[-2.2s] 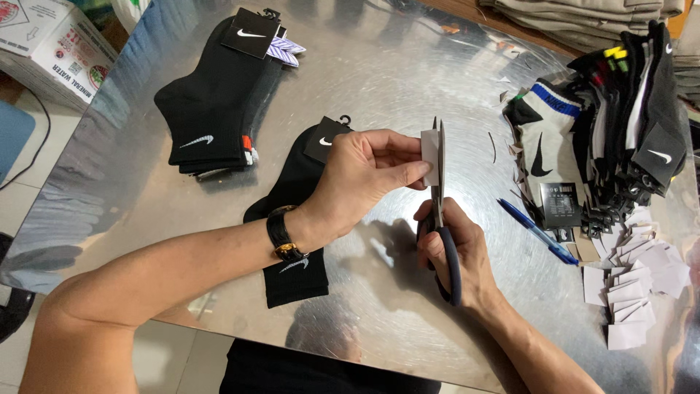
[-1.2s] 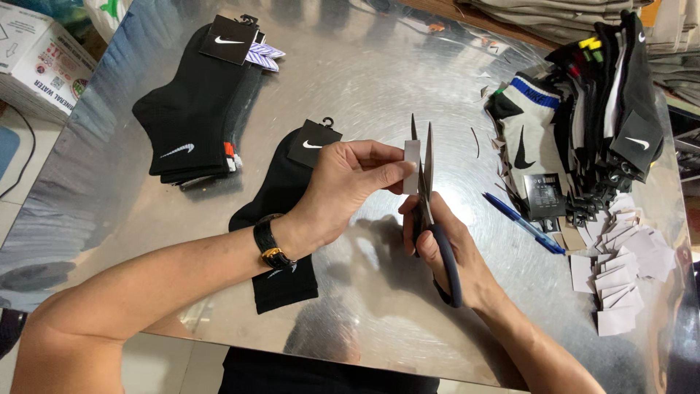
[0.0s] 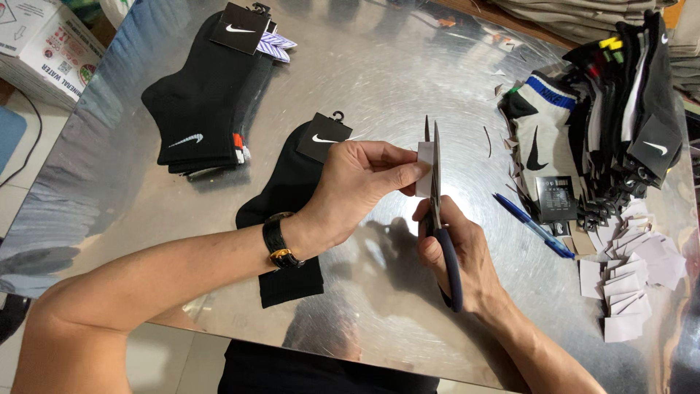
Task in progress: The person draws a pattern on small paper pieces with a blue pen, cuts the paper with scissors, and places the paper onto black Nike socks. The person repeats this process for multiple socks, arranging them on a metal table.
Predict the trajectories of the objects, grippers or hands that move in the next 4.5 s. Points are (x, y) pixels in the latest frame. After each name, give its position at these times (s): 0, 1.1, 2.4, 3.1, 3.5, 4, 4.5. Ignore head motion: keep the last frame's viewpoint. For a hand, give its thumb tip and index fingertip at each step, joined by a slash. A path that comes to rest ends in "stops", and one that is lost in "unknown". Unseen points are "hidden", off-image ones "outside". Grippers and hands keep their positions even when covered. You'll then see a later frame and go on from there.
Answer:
dark-handled scissors: (436, 216) (456, 214) (593, 139) (496, 173) (489, 180) (458, 210) (455, 212)
small white paper piece: (424, 169) (422, 168) hidden (444, 215) (430, 184) (427, 143) (431, 158)
left hand: (415, 172)/(422, 162) (417, 165)/(425, 158) (482, 145)/(480, 145) (436, 230)/(451, 212) (426, 190)/(433, 176) (421, 152)/(427, 124) (423, 162)/(415, 129)
right hand: (424, 241)/(418, 226) (453, 240)/(439, 231) (607, 143)/(557, 158) (455, 194)/(470, 171) (454, 197)/(465, 177) (463, 231)/(429, 212) (455, 235)/(427, 220)

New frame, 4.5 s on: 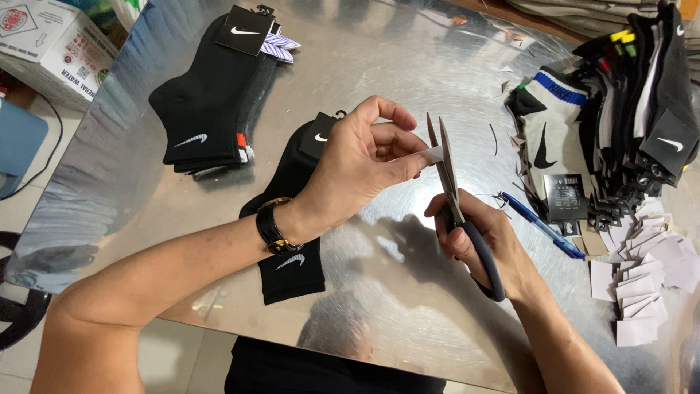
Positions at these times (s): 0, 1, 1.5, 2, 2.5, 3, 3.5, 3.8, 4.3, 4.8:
dark-handled scissors: (456, 211) (499, 185) (524, 183) (468, 205) (448, 211) stops
small white paper piece: (430, 156) (426, 196) (443, 189) (430, 150) (430, 153) stops
left hand: (421, 161)/(414, 128) (433, 202)/(442, 191) (436, 205)/(442, 191) (417, 157)/(417, 160) (421, 163)/(422, 163) stops
right hand: (454, 236)/(428, 220) (447, 204)/(469, 182) (463, 196)/(487, 176) (479, 233)/(434, 200) (449, 246)/(418, 202) (453, 242)/(418, 214) (454, 247)/(418, 214) (454, 246)/(418, 213) (450, 246)/(419, 214) (448, 249)/(420, 213)

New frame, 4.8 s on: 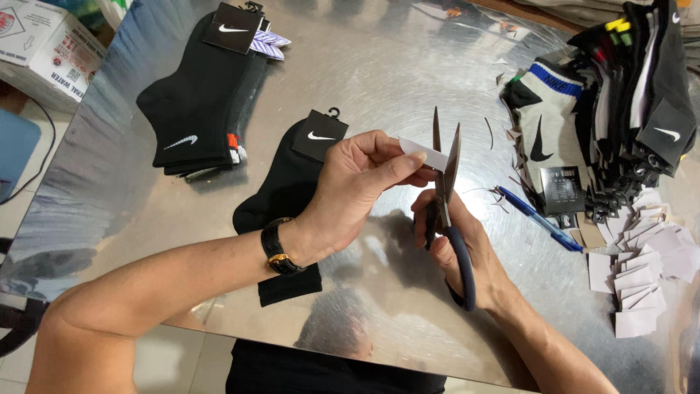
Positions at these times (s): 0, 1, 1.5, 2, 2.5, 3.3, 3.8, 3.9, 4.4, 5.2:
dark-handled scissors: (444, 210) (454, 210) (449, 207) (416, 201) (415, 212) stops
small white paper piece: (423, 154) (419, 150) (415, 156) (346, 88) (336, 83) (345, 85) stops
left hand: (414, 164)/(414, 165) (409, 157)/(411, 159) (402, 150)/(406, 153) (344, 89)/(339, 92) (339, 87)/(341, 87) (351, 89)/(350, 92) (345, 86)/(345, 92) (345, 87)/(345, 90) (349, 90)/(348, 92) (350, 92)/(350, 95)
right hand: (442, 248)/(414, 212) (459, 238)/(436, 229) (445, 213)/(435, 230) (424, 233)/(430, 203) (417, 135)/(461, 133) outside outside outside outside outside

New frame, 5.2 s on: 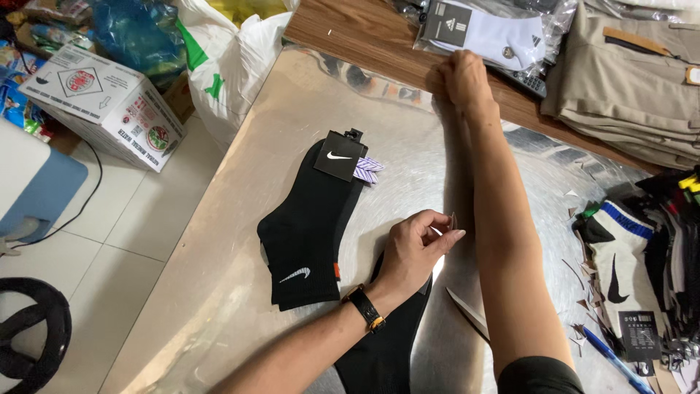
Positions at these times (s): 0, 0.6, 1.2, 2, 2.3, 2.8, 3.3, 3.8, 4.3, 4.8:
dark-handled scissors: (479, 326) (479, 326) (479, 326) (479, 326) (479, 326) (479, 326) (479, 326) (590, 327) (593, 332) (593, 332)
small white paper piece: (453, 222) (458, 233) (457, 232) (499, 274) (507, 321) outside outside (512, 385) (503, 377) (493, 371)
blue ballpoint pen: (618, 363) (618, 363) (618, 363) (618, 363) (618, 363) (618, 363) (567, 364) (591, 307) (604, 346) (565, 380)
left hand: (460, 234)/(452, 229) (465, 243)/(455, 239) (464, 241)/(455, 234) (495, 288)/(494, 276) (508, 346)/(511, 339) outside outside outside outside/(489, 380) outside/(479, 379)
right hand: (443, 62)/(446, 65) (582, 214)/(574, 194) (450, 79)/(463, 77) (547, 261)/(537, 256) (514, 320)/(508, 314) (621, 378)/(634, 375) (581, 388)/(598, 376) (602, 343)/(614, 340) (626, 363)/(629, 364) (528, 369)/(526, 359)

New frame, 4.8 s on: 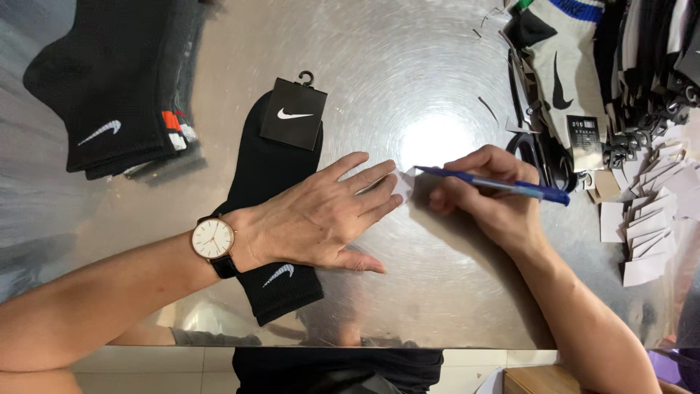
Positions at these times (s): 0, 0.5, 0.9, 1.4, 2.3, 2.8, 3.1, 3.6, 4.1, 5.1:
blue ballpoint pen: (492, 184) (483, 187) (480, 188) (481, 186) (487, 184) (504, 174) (491, 174) (491, 174) (491, 182) (481, 204)
left hand: (381, 278)/(392, 198) (384, 278)/(397, 194) (384, 276)/(394, 196) (384, 274)/(391, 196) (383, 274)/(393, 198) (383, 273)/(390, 198) (381, 272)/(392, 195) (382, 272)/(388, 196) (381, 271)/(387, 199) (382, 275)/(379, 204)
right hand: (450, 179)/(450, 169) (431, 183)/(443, 182) (427, 182)/(443, 183) (428, 179)/(444, 179) (437, 172)/(450, 174) (452, 164)/(461, 165) (440, 169)/(450, 168) (440, 169)/(449, 171) (438, 179)/(450, 180) (427, 205)/(443, 203)

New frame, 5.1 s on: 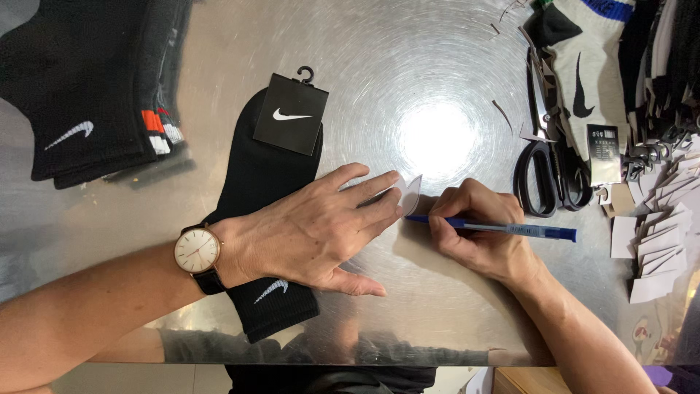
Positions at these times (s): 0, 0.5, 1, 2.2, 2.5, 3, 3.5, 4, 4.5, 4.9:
blue ballpoint pen: (491, 225) (491, 208) (492, 219) (503, 202) (504, 202) (503, 195) (500, 194) (498, 194) (489, 204) (487, 208)
left hand: (382, 299)/(380, 217) (382, 298)/(385, 216) (382, 299)/(377, 223) (377, 301)/(392, 219) (377, 303)/(392, 220) (378, 303)/(393, 223) (378, 305)/(397, 216) (378, 305)/(393, 222) stops
right hand: (431, 220)/(448, 218) (434, 197)/(446, 197) (438, 214)/(447, 214) (442, 202)/(456, 200) (444, 196)/(458, 197) (446, 185)/(458, 185) (446, 182)/(458, 181) (441, 182)/(454, 181) (433, 197)/(446, 196) (429, 211)/(440, 204)

